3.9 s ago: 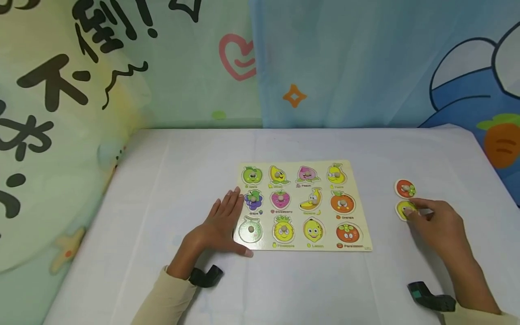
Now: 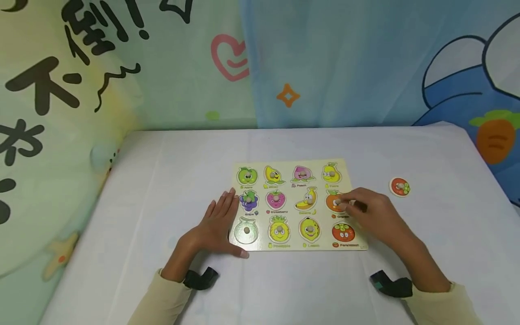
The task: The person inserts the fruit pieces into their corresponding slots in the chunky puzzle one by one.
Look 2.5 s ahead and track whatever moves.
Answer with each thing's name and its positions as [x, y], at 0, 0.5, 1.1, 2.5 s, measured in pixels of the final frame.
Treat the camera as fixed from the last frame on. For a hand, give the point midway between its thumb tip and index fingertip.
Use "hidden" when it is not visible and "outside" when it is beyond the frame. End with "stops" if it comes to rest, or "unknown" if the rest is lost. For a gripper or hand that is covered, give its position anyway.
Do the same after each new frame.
red-orange persimmon puzzle piece: [400, 187] [400, 187] [392, 192] [351, 217]
right hand: [348, 201] [414, 177] [399, 192] [363, 213]

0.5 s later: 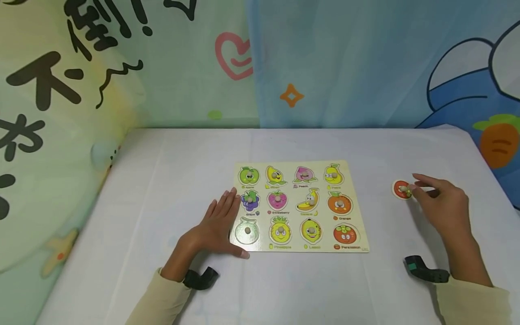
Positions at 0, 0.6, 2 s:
red-orange persimmon puzzle piece: [402, 190] [395, 195] [354, 219]
right hand: [417, 180] [402, 194] [365, 216]

